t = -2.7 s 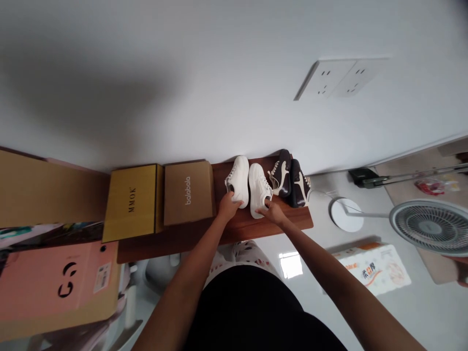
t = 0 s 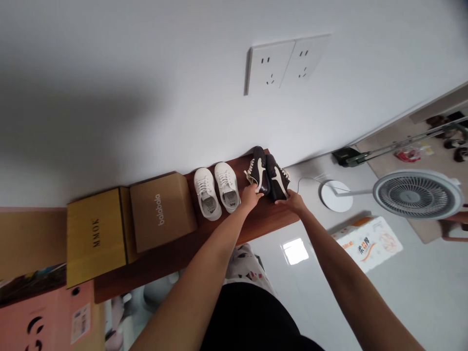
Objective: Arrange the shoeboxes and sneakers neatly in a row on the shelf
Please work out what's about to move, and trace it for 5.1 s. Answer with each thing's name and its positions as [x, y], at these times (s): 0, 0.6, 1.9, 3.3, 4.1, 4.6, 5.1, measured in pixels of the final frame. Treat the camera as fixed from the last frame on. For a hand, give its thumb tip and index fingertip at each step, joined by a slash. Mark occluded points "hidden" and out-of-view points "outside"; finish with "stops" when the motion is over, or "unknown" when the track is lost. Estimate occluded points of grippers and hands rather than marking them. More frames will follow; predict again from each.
yellow MMOK shoebox: [97, 235] [97, 235] [97, 235] [61, 259] [103, 235] [110, 237] [102, 243]
brown balabala shoebox: [161, 211] [161, 211] [161, 211] [157, 215] [170, 206] [166, 208] [165, 206]
black sneaker with cream stripe: [257, 171] [256, 173] [252, 176] [253, 180] stops
black sneaker with cream stripe: [276, 178] [279, 171] [270, 170] [271, 175] stops
left hand: [262, 196]/[258, 192] [268, 199]/[267, 193] [264, 196]/[265, 189] [89, 290]/[75, 286] [93, 252]/[70, 248] [97, 255]/[72, 251] [222, 208]/[221, 204]
right hand: [275, 203]/[285, 200] [277, 197]/[280, 192] [273, 193]/[272, 188] [151, 260]/[172, 248] [163, 247]/[163, 244] [160, 253]/[161, 249] [226, 209]/[229, 208]

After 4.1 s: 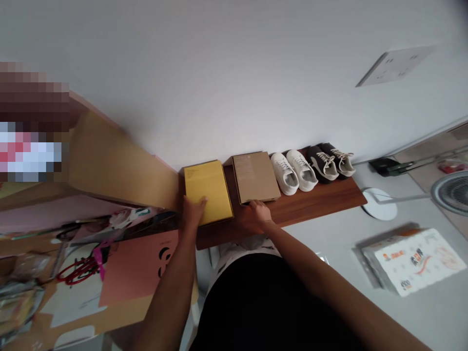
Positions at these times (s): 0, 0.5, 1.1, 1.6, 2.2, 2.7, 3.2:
white sneaker: [301, 170] [301, 170] [300, 166] [308, 169] [311, 176] stops
left hand: [205, 201]/[188, 197] [208, 204]/[190, 199] [300, 181]/[296, 179] [287, 174]/[288, 175] [306, 177]/[297, 169] [336, 168]/[337, 168] [341, 178]/[333, 176]
right hand: [252, 208]/[248, 207] [252, 211]/[249, 210] [303, 182]/[303, 183] [321, 173]/[314, 176] [331, 183]/[329, 183] [352, 163]/[347, 169] [352, 172]/[348, 181]

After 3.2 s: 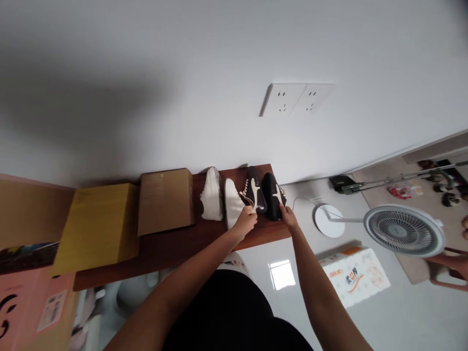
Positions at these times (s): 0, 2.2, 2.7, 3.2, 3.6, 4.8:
yellow MMOK shoebox: [99, 227] [101, 227] [97, 228] [74, 236] [70, 235] [89, 230]
black sneaker with cream stripe: [252, 190] [239, 197] stops
black sneaker with cream stripe: [273, 196] [254, 206] stops
left hand: [257, 216]/[255, 210] [80, 239]/[93, 235] [77, 239]/[97, 235] unknown

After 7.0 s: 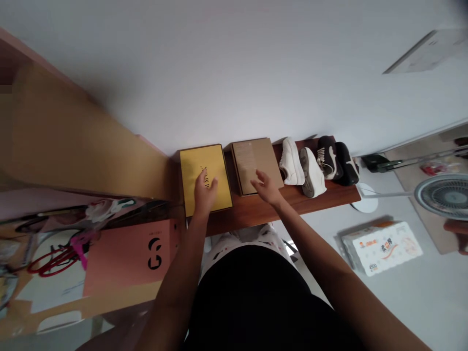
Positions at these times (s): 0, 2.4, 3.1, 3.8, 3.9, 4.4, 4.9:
left hand: [216, 180]/[206, 171] [245, 177]/[239, 175] [255, 179]/[247, 177] [250, 180]/[239, 174] stops
right hand: [250, 181]/[254, 171] [276, 179]/[270, 170] [294, 174]/[286, 169] [280, 175]/[273, 175] [277, 175]/[271, 174] stops

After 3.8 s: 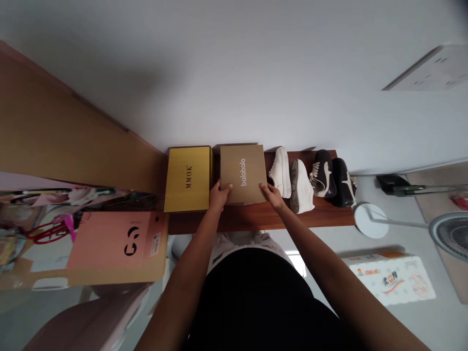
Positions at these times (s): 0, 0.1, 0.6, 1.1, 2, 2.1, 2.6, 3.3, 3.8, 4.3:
white sneaker: [301, 186] [301, 186] [301, 186] [301, 186] [298, 185] [298, 186] [302, 182] [297, 171] [294, 170] hidden
left hand: [232, 186]/[224, 178] [231, 185]/[224, 178] [231, 184]/[224, 177] [231, 185]/[221, 177] [283, 187]/[278, 187] [285, 189]/[280, 188] [290, 191]/[284, 188] [287, 190]/[289, 188] stops
right hand: [261, 186]/[258, 184] [260, 185]/[257, 183] [258, 183]/[257, 182] [258, 184]/[258, 181] [300, 205]/[302, 204] [299, 205]/[300, 206] [306, 200]/[304, 200] [292, 193]/[295, 192] [293, 188]/[292, 190] unknown

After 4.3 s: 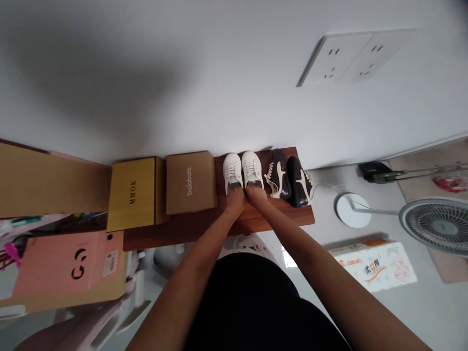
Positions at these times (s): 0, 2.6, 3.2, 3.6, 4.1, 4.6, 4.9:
yellow MMOK shoebox: [135, 193] [135, 193] [135, 193] [135, 193] [135, 193] [114, 198] [139, 196]
black sneaker with cream stripe: [298, 181] [293, 167] [294, 166] [294, 172] stops
left hand: [241, 194]/[244, 194] [284, 187]/[282, 189] [285, 190]/[285, 186] [234, 215]/[233, 218] [128, 230]/[132, 230] [117, 238]/[112, 233] [150, 235]/[158, 231]

